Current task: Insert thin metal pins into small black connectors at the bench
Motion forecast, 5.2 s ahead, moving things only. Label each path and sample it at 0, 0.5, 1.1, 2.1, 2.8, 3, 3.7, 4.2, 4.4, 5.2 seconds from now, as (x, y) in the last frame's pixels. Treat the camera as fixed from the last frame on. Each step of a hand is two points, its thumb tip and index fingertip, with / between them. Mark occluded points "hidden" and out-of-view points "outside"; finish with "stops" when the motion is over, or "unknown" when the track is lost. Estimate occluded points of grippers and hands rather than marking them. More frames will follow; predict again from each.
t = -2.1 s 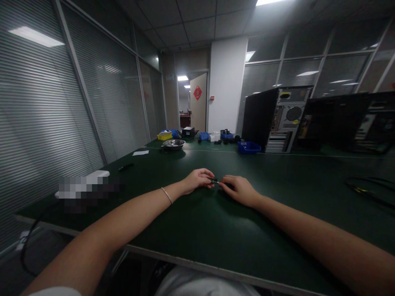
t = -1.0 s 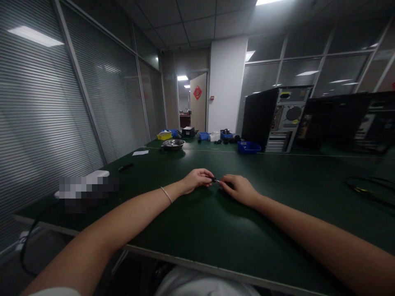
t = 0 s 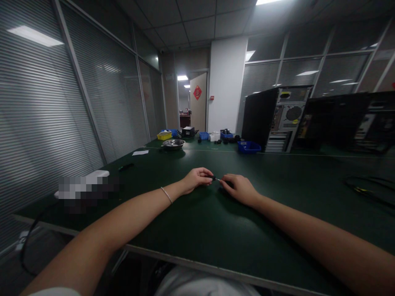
left hand: (213, 181)/(212, 176) (213, 180)/(213, 176) (213, 180)/(213, 176) (210, 169)/(211, 176) (211, 171)/(212, 176) (209, 169)/(211, 175) (210, 170)/(213, 176) (212, 173)/(214, 175) (214, 176)/(215, 175) (214, 178)/(216, 178)

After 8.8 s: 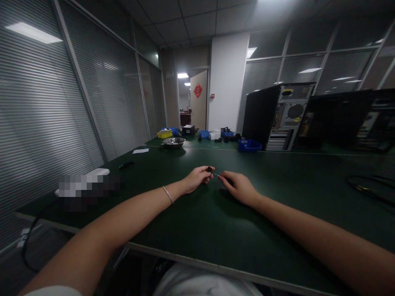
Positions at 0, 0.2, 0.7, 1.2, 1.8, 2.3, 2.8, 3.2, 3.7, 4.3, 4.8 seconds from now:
small black connector: (210, 170) (211, 171) (212, 175) (214, 177) (215, 177) (215, 178) (215, 178) (215, 178) (216, 178) (211, 173) (214, 172)

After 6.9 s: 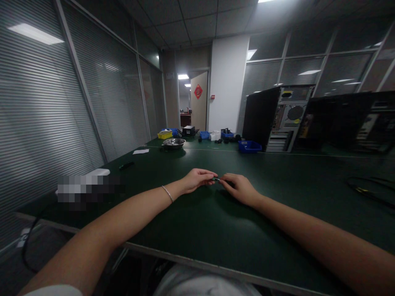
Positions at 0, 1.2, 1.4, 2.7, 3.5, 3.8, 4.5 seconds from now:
small black connector: (215, 179) (216, 179) (215, 179) (210, 174) (208, 171) (210, 172) (211, 177)
thin metal-tipped tool: (221, 181) (221, 181) (221, 181) (220, 181) (213, 184) (220, 179) (220, 176)
left hand: (214, 177)/(217, 176) (214, 177)/(217, 175) (215, 177)/(218, 176) (210, 174)/(211, 170) (207, 171)/(209, 167) (209, 172)/(212, 168) (213, 173)/(215, 176)
right hand: (222, 182)/(220, 185) (222, 183)/(220, 185) (223, 183)/(220, 187) (221, 184)/(217, 184) (214, 188)/(211, 187) (218, 182)/(216, 182) (221, 179)/(219, 179)

